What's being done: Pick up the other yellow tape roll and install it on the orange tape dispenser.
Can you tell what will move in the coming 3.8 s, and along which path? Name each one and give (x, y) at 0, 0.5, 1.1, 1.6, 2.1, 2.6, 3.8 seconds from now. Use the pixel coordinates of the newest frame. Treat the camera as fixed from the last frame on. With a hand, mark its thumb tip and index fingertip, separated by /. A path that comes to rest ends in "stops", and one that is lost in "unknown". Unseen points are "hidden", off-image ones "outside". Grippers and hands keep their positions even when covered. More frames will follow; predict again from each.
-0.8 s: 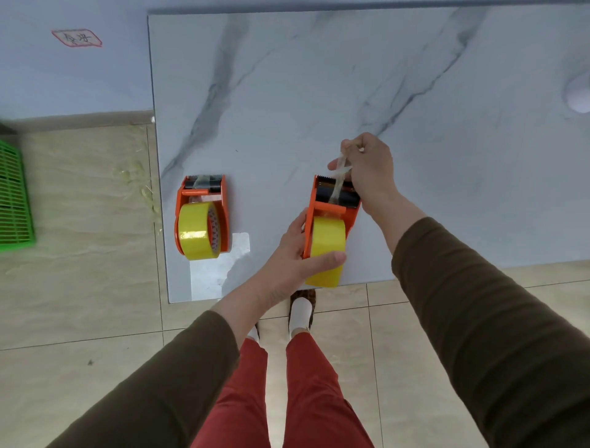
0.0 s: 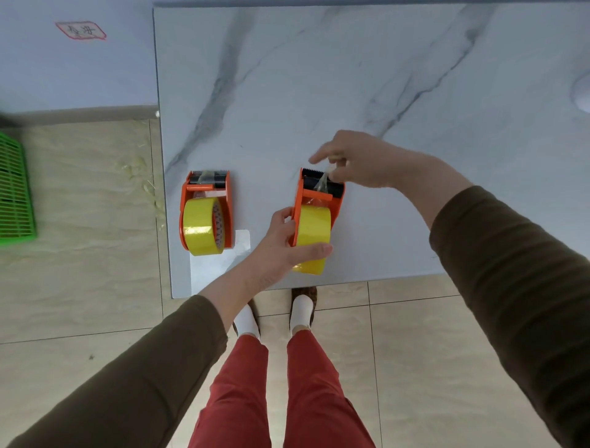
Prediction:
orange tape dispenser with yellow tape roll: (316, 220) (315, 211) (325, 203) (315, 194) (285, 198) (278, 201) (280, 203)
left hand: (331, 248)/(325, 227) (331, 233)/(319, 207) unknown
right hand: (330, 174)/(313, 161) (325, 159)/(326, 164) (331, 153)/(328, 150) (312, 172)/(294, 183) (298, 208)/(275, 206) (288, 209)/(278, 210) (285, 211)/(279, 216)

